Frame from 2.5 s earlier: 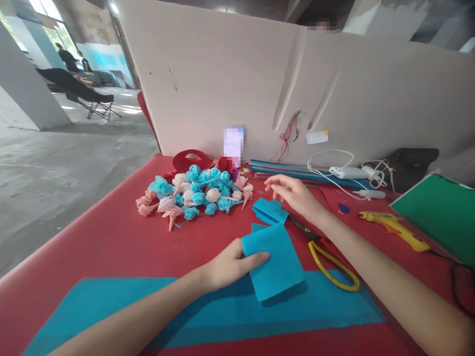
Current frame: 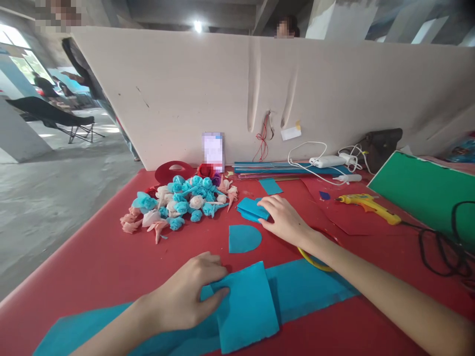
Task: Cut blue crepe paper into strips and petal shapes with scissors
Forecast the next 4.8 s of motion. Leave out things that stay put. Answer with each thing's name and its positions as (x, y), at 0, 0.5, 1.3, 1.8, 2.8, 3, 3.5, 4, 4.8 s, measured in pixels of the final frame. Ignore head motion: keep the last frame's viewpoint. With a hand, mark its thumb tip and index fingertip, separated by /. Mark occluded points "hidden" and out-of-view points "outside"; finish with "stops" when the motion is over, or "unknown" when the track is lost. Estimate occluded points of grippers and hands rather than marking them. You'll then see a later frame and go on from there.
square stack of blue crepe paper: (246, 307) (242, 285) (238, 239) stops
folded blue crepe paper piece: (253, 210) (253, 204) (266, 204) (251, 253) (255, 261) (258, 268) (261, 261) (266, 270) (266, 281)
left hand: (226, 287)/(219, 300) (224, 267)/(220, 277) (231, 202)/(248, 213) (248, 246)/(252, 237) (252, 267)/(249, 289) (260, 261)/(258, 273) (254, 253)/(263, 254) (251, 270)/(262, 283) (236, 289)/(252, 307)
right hand: (260, 218)/(254, 210) (257, 208)/(259, 204) (284, 193)/(280, 200) (270, 242)/(263, 224) (269, 267)/(265, 254) (267, 256)/(277, 263) (275, 245)/(268, 249) (283, 255)/(286, 274) (292, 275)/(294, 292)

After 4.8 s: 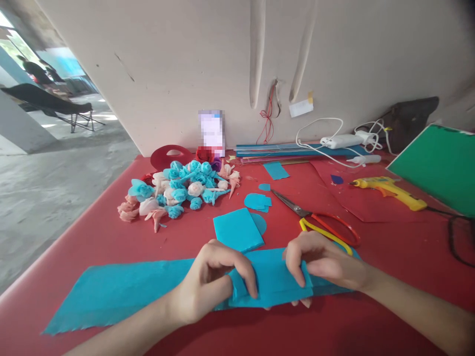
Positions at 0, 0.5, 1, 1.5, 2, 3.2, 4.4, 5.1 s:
folded blue crepe paper piece: (270, 277) (286, 304) (278, 286) (266, 248) (257, 255) (273, 272) (291, 299) (268, 267)
left hand: (236, 286)/(255, 308) (245, 304)/(268, 321) (234, 294)/(261, 319) (241, 272)/(270, 267) (254, 248)/(268, 230) (262, 269)/(274, 298) (271, 293)/(273, 341) (270, 282)/(292, 269)
right hand: (302, 271)/(303, 291) (281, 288)/(290, 335) (305, 268)/(338, 296) (279, 226)/(274, 227) (273, 244)/(261, 220) (290, 251)/(305, 280) (321, 298)/(363, 328) (274, 237)/(286, 252)

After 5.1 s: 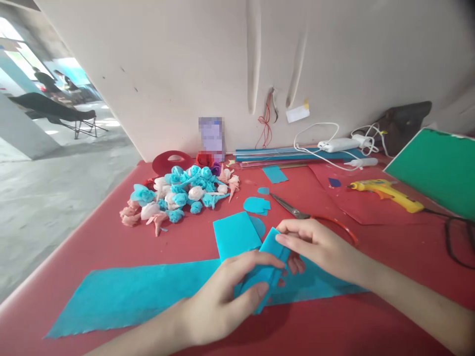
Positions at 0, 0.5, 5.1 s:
folded blue crepe paper piece: (266, 269) (272, 255) (205, 204)
left hand: (268, 284)/(289, 271) (262, 272)/(266, 306) (210, 202)/(207, 229)
right hand: (271, 239)/(283, 254) (278, 230)/(284, 235) unknown

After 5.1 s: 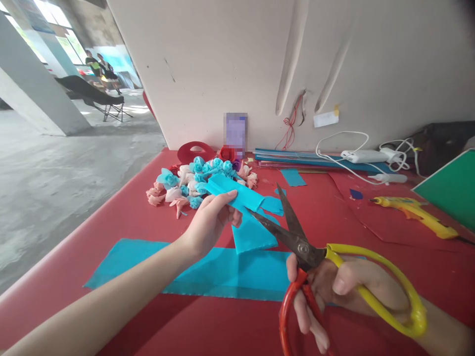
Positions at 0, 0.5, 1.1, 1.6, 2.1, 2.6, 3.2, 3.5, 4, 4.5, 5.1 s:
folded blue crepe paper piece: (235, 193) (245, 207) (254, 217) (253, 216) (253, 220) (257, 225) (255, 222) (256, 226) (260, 232) (260, 234) (264, 238)
scissors with red and yellow handles: hidden hidden (304, 267) (306, 271) (308, 281) (308, 276) (305, 276) (304, 277) (304, 277) (305, 277) (308, 278)
left hand: (239, 192)/(236, 216) (249, 205)/(246, 224) (260, 220)/(256, 237) (261, 223)/(256, 234) (259, 225)/(257, 235) (263, 233)/(258, 238) (253, 214)/(249, 232) (255, 216)/(250, 231) (262, 229)/(259, 240) (260, 226)/(253, 237) (242, 212)/(251, 222)

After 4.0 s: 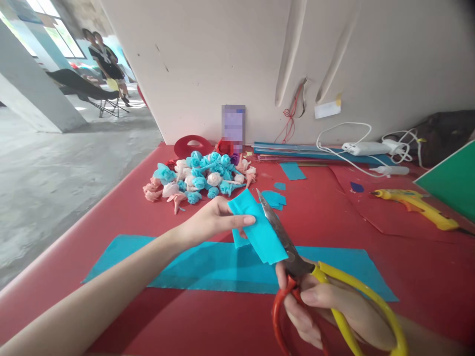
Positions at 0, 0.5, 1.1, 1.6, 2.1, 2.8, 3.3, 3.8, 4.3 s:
folded blue crepe paper piece: (258, 226) (258, 228) (261, 232) (265, 235) (262, 228) (276, 235) (272, 233) (269, 237) (266, 240)
scissors with red and yellow handles: (302, 271) (303, 271) (307, 271) (306, 270) (300, 269) (306, 266) (305, 266) (303, 266) (316, 255)
left hand: (259, 224)/(256, 234) (257, 220)/(251, 232) (238, 207)/(248, 217) (253, 213)/(255, 218) (263, 207)/(262, 212) (270, 220)/(268, 230) (265, 218)/(263, 226) (264, 221)/(257, 233) (266, 225)/(254, 234)
right hand: (300, 291)/(282, 291) (292, 273)/(286, 289) (313, 302)/(293, 297) (313, 305)/(287, 296) (287, 283)/(275, 288) (291, 278)/(270, 283) (296, 268)/(292, 304) (300, 280)/(291, 302) (300, 252)/(291, 266)

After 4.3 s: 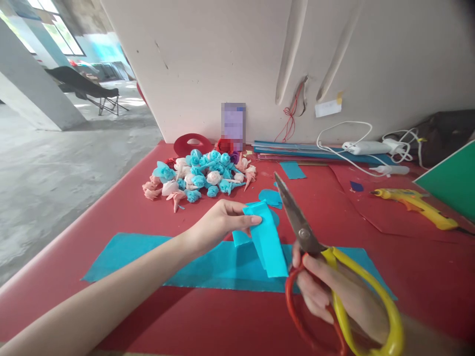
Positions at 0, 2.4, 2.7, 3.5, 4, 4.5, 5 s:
folded blue crepe paper piece: (266, 238) (297, 292) (291, 297) (281, 281) (272, 242) (273, 255) (278, 250)
scissors with red and yellow handles: (315, 253) (327, 230) stops
narrow blue crepe paper offcut: hidden (282, 253) (280, 256) (286, 167) (296, 164) stops
left hand: (266, 223)/(254, 232) (276, 296)/(290, 298) (258, 280)/(268, 280) (261, 284)/(271, 284) (268, 246)/(267, 253) (273, 245)/(267, 256) (275, 244)/(268, 257)

